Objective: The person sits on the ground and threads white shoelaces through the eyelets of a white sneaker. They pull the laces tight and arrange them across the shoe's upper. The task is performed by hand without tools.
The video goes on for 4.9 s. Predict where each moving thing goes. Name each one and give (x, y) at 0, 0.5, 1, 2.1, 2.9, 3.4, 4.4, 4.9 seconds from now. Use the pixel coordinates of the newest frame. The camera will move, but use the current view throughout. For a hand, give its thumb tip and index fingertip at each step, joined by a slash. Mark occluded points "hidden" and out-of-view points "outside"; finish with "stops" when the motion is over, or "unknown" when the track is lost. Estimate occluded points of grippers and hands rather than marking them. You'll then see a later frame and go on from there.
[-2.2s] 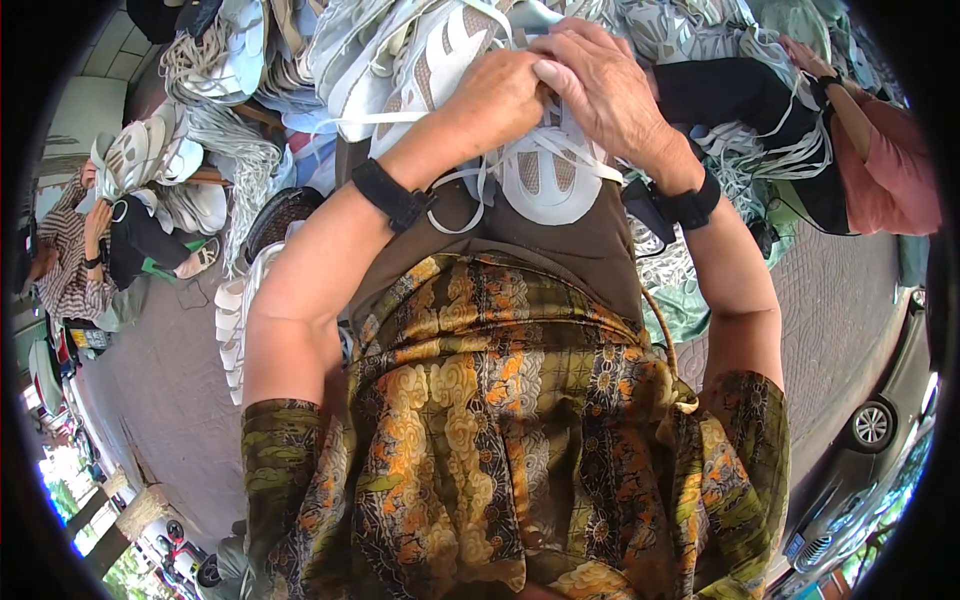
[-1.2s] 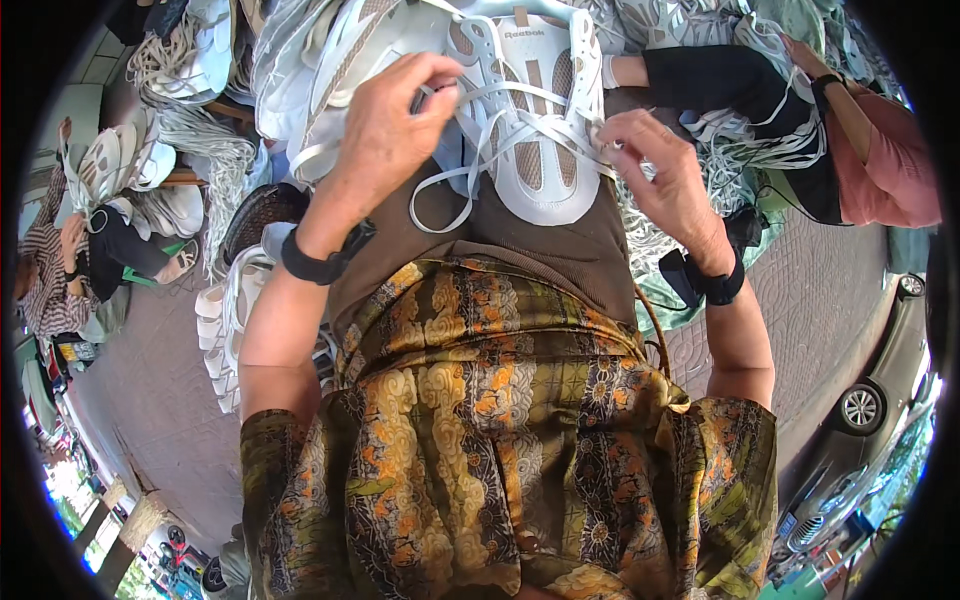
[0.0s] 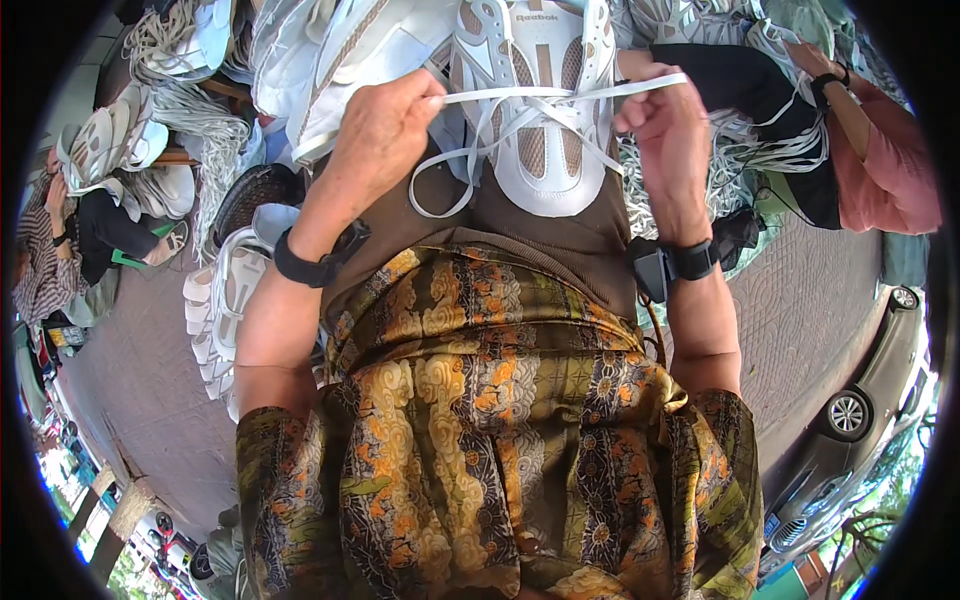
left hand: (435, 96)/(435, 101) (409, 90)/(427, 109) (392, 91)/(408, 105) (504, 121)/(498, 99) (476, 58)/(484, 41) (517, 79)/(514, 66) (147, 111)/(143, 81) (207, 153)/(190, 125)
right hand: (665, 74)/(641, 73) (659, 84)/(643, 83) (669, 81)/(664, 85) (656, 90)/(628, 83) (641, 107)/(623, 106) (657, 67)/(617, 65) (585, 101)/(590, 99) (577, 122)/(585, 113)

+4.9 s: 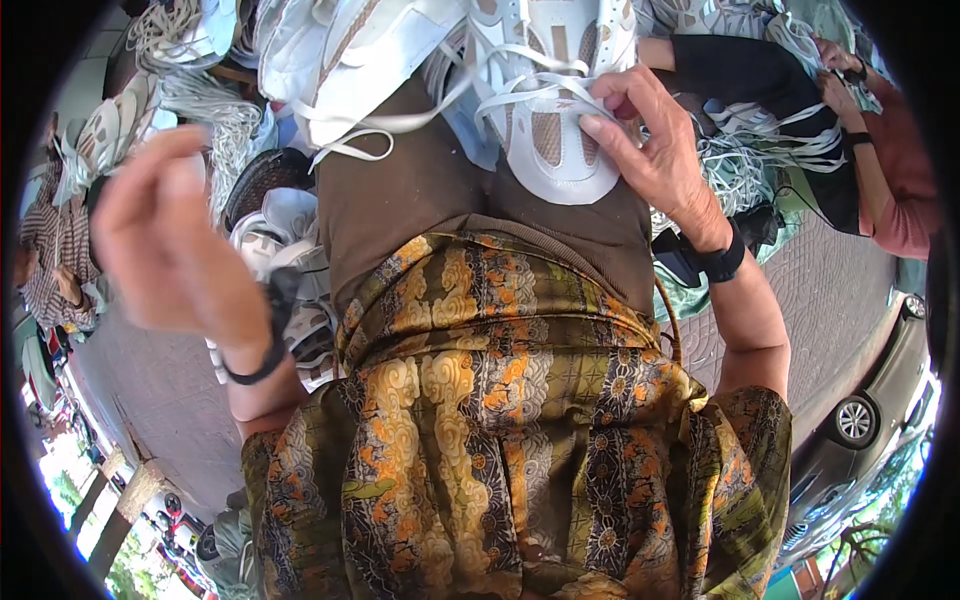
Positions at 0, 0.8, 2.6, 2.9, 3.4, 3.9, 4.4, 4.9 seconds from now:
white and beige sneaker upper: (558, 87) (558, 90) (581, 81) (579, 84) (578, 85) (581, 86) (579, 80) (574, 79)
flat white shoelace: (552, 82) (559, 76) (585, 70) (581, 68) (575, 80) (583, 68) stops
left hand: (197, 156)/(176, 129) (513, 66)/(510, 69) (542, 66)/(538, 55) (526, 76)/(521, 66) (578, 115)/(546, 96) (519, 69)/(507, 45) (522, 59)/(524, 33) (532, 47)/(536, 23)
right hand: (597, 109)/(605, 99) (599, 80)/(608, 82) unknown

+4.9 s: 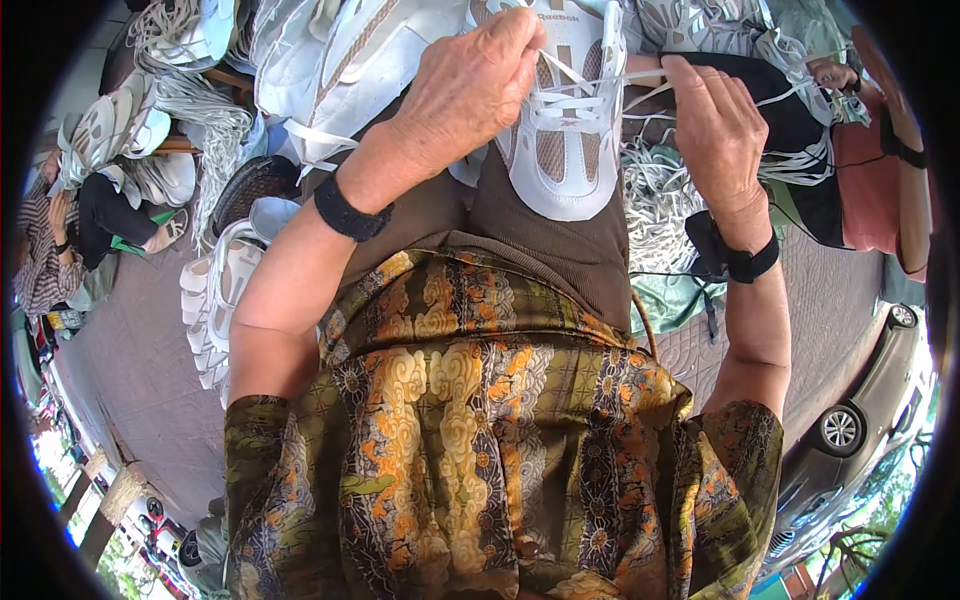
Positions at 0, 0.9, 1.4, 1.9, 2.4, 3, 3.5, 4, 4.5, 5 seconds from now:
left hand: (525, 70)/(531, 47) (434, 75)/(438, 77) (380, 155)/(392, 143) (172, 222)/(173, 213) (133, 293)/(128, 285) (152, 319)/(149, 303) (409, 143)/(447, 121) (492, 68)/(507, 65) (495, 75)/(504, 71) (502, 71)/(509, 67)
right hand: (684, 87)/(672, 64) (775, 126)/(769, 112) (796, 190)/(792, 182) (813, 312)/(815, 304) (808, 325)/(807, 322) (677, 108)/(666, 96) (652, 94)/(641, 90) (647, 89)/(647, 95) (633, 94)/(626, 92) (629, 86)/(630, 79)

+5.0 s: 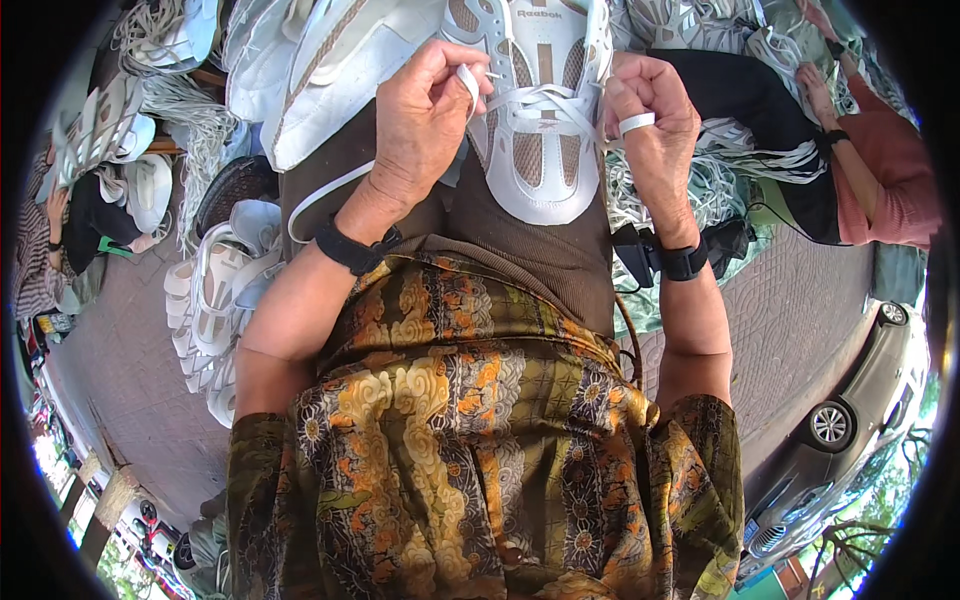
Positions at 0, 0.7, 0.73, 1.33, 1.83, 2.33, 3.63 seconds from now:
white and beige sneaker upper: (543, 108) (543, 105) (544, 106) (541, 107) (543, 105) (541, 108) (547, 150)
flat white shoelace: (546, 100) (546, 99) (547, 100) (543, 102) (541, 99) (537, 104) (590, 147)
left hand: (478, 69)/(486, 65) (492, 79)/(506, 64) (494, 79)/(510, 62) (487, 43)/(511, 21) (489, 82)/(490, 68) (498, 66)/(500, 64) (615, 37)/(618, 60)
right hand: (613, 83)/(614, 76) (599, 78)/(605, 65) (598, 79)/(604, 64) (666, 61)/(654, 33) (605, 100)/(598, 75) (577, 62)/(577, 51) (562, 22)/(544, 16)

